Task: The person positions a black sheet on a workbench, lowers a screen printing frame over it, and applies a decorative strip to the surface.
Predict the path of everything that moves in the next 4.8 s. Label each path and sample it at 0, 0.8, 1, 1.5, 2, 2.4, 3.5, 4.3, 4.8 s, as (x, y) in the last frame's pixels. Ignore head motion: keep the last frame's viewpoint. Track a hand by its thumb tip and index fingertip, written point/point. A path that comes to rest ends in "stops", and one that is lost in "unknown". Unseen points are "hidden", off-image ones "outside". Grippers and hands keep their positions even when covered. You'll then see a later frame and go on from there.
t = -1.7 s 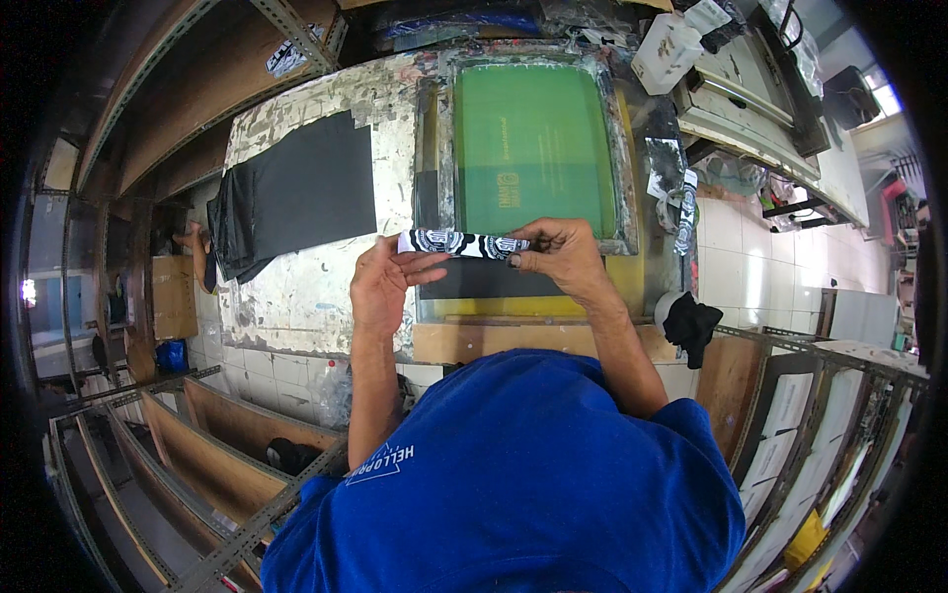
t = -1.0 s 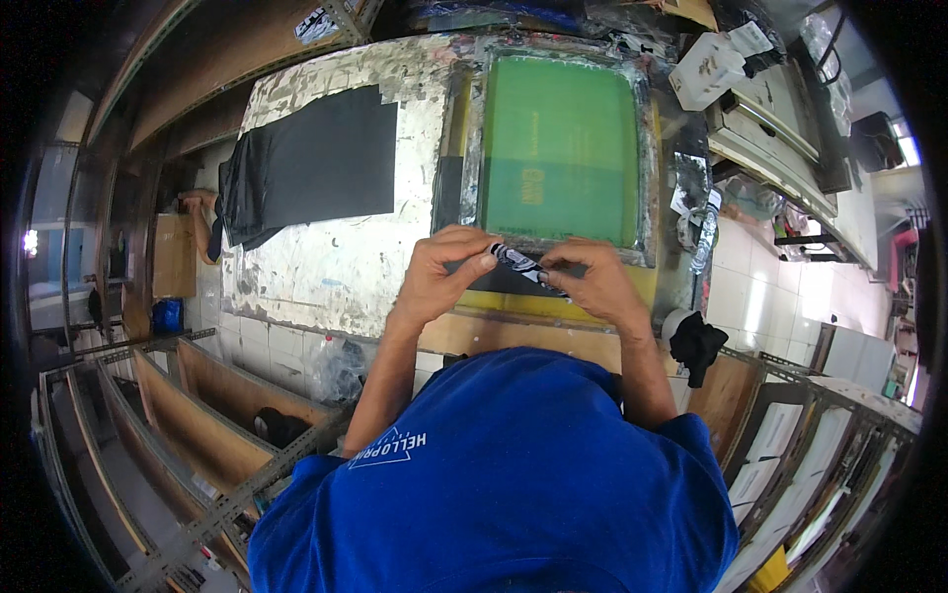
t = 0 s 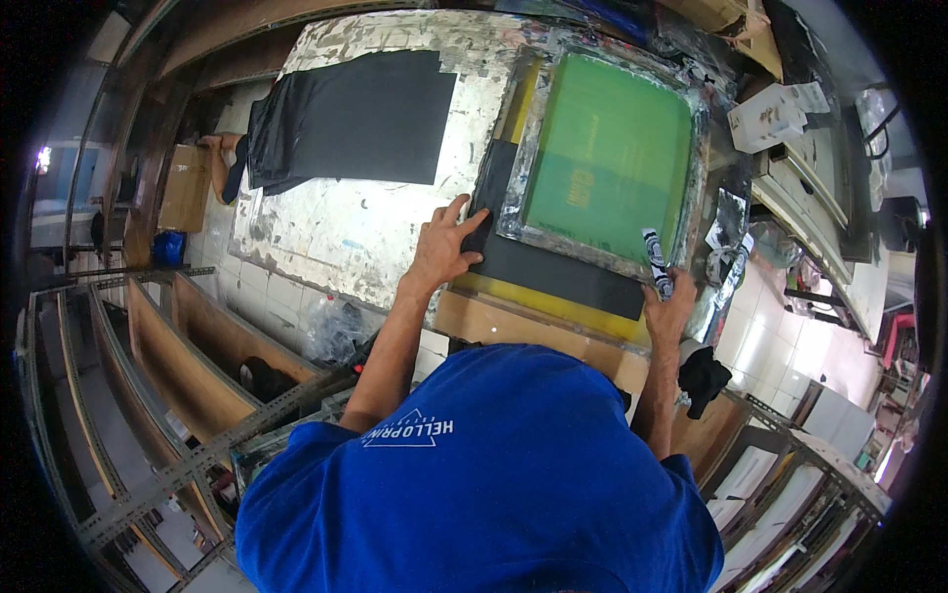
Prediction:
left hand: (477, 260)/(485, 216) (474, 272)/(486, 218) (473, 272)/(485, 217) (473, 272)/(485, 218) (474, 268)/(484, 217) (473, 269)/(484, 217) (477, 267)/(483, 216) (478, 264)/(472, 234) (478, 266)/(473, 236)

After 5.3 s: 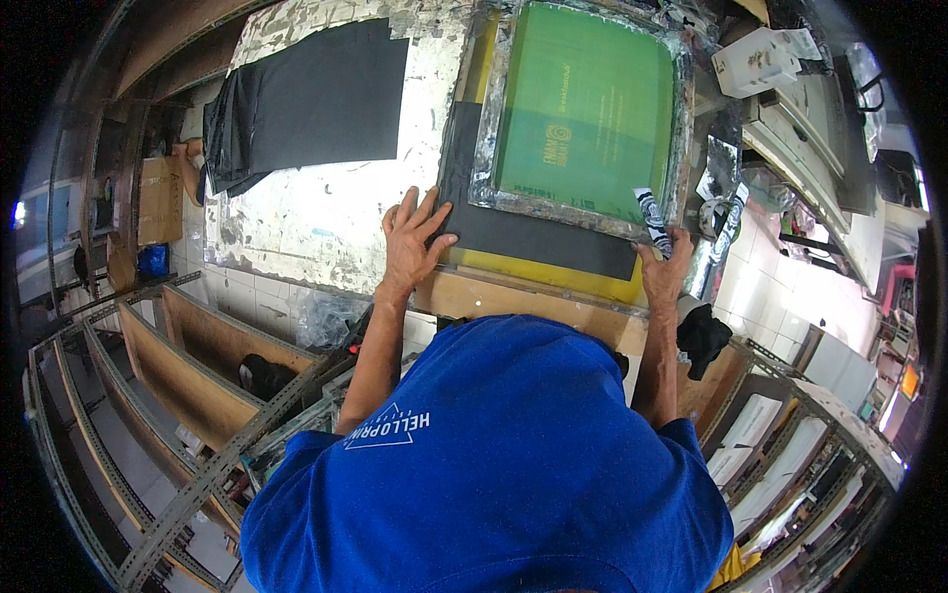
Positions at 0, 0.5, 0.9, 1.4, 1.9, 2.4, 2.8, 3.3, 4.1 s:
black-and-white patterned sticker strip: (653, 222) (653, 222) (670, 229) (730, 224) hidden hidden hidden (685, 168) (648, 184)
green mesh screen printing frame: (587, 114) (587, 114) (589, 110) (600, 95) outside outside outside outside outside
left hand: (456, 237)/(447, 206) (456, 237)/(446, 204) (453, 234)/(438, 195) (451, 234)/(436, 196) (447, 232)/(427, 193) (445, 235)/(423, 193) (435, 206)/(413, 173) (637, 180)/(644, 153) (631, 194)/(644, 162)
right hand: (639, 245)/(667, 229) (640, 246)/(666, 229) (649, 247)/(679, 231) (696, 239)/(742, 229) unknown

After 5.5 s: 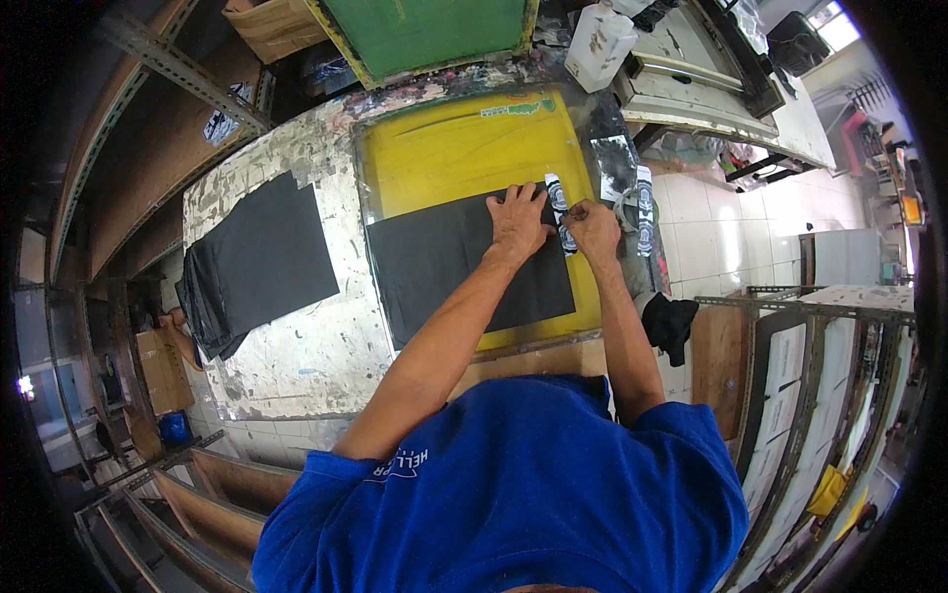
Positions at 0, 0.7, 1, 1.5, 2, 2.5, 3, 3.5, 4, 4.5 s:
black-and-white patterned sticker strip: (560, 213) (563, 215) (561, 215) (562, 214) (561, 214) (561, 214) (566, 223) (593, 208) (571, 215) (574, 215)
left hand: (550, 233)/(543, 196) (551, 234)/(542, 195) (550, 233)/(541, 195) (553, 233)/(542, 194) (553, 233)/(541, 194) (549, 239)/(541, 191) (552, 245)/(541, 190) (555, 247)/(541, 192) stops
right hand: (564, 220)/(574, 212) (554, 190)/(578, 185) (561, 214)/(585, 208) (570, 249)/(591, 236) (578, 251)/(590, 238) (572, 204)/(575, 184) (579, 192)/(580, 185) (605, 184)/(611, 161) (574, 197)/(578, 181) (573, 194)/(576, 189)

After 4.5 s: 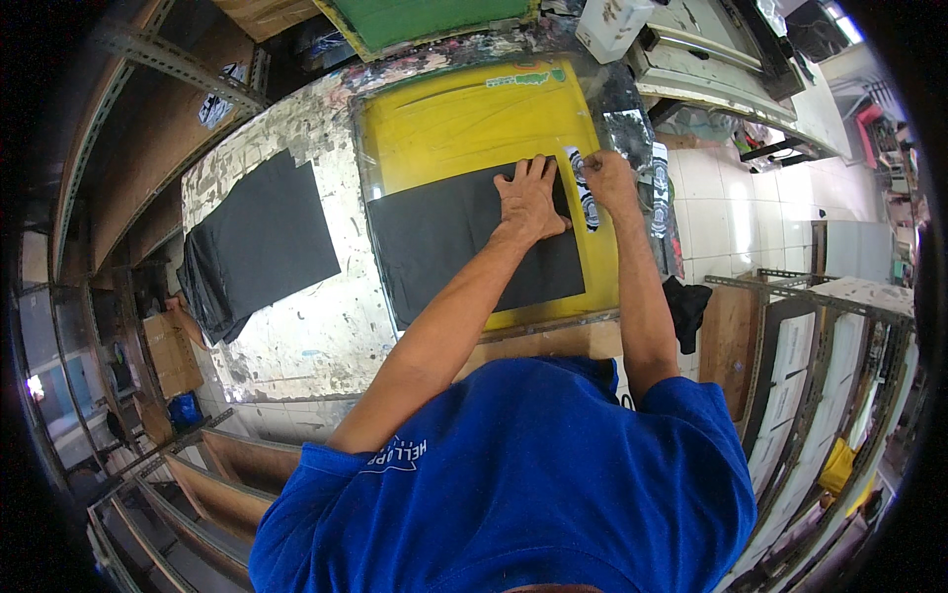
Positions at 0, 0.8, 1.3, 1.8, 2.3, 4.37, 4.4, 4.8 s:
right hand: (583, 169)/(586, 162) (572, 174)/(587, 155) (572, 177)/(589, 153) (572, 179)/(589, 155) (572, 179)/(591, 153) (582, 214)/(600, 185) stops

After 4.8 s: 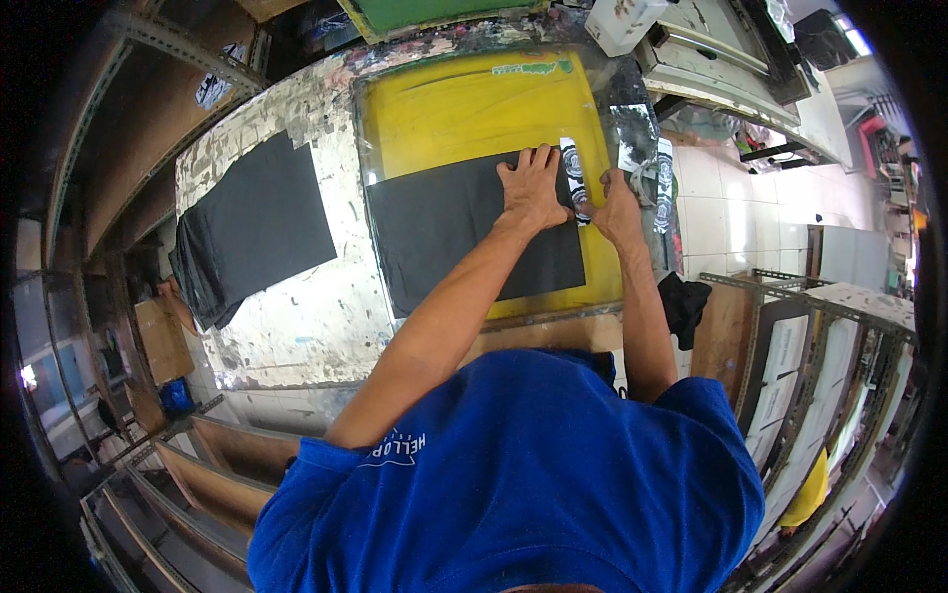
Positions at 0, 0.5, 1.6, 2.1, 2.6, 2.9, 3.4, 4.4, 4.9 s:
black rectangular sheet: (477, 230) (477, 232) (467, 181) stops
left hand: (570, 218)/(554, 153) (541, 222)/(519, 171) (469, 182)/(443, 147) (387, 237)/(361, 219) (396, 210)/(370, 194) (526, 174)/(513, 136) (545, 187)/(542, 149) (554, 180)/(542, 128) (555, 185)/(540, 125)
right hand: (583, 205)/(606, 180) (584, 215)/(605, 187) (573, 223)/(601, 186) (577, 216)/(601, 185) (590, 228)/(601, 196) (584, 229)/(601, 197) (571, 240)/(576, 220) stops

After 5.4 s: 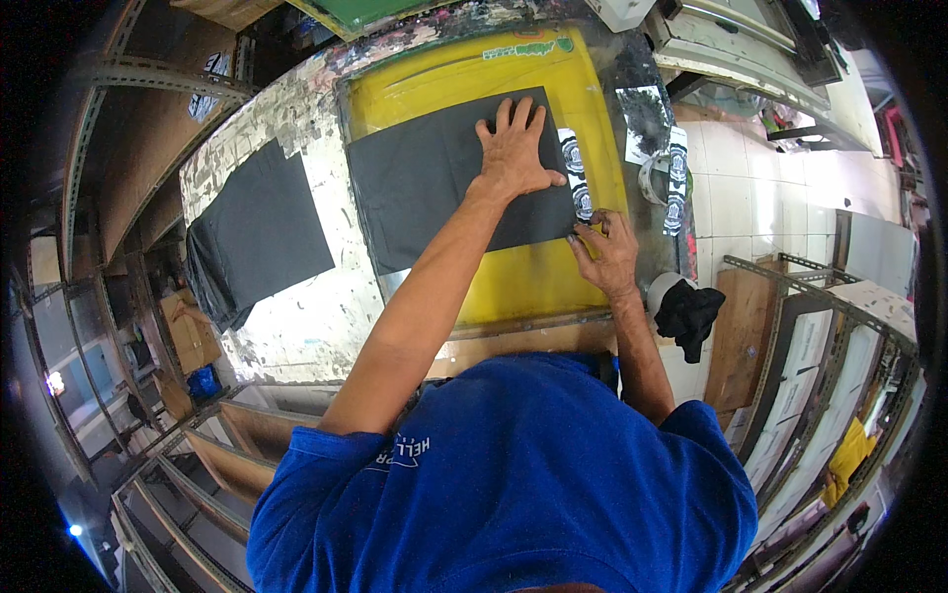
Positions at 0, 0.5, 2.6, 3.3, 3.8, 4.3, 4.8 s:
black-and-white patterned sticker strip: (576, 173) (576, 173) (576, 173) (576, 173) (576, 173) (581, 188) (615, 142)
right hand: (574, 240)/(579, 226) (572, 242)/(579, 232) (572, 244)/(577, 230) (571, 244)/(578, 231) (591, 177)/(599, 160) (598, 159)/(601, 151) (628, 101)/(630, 81)

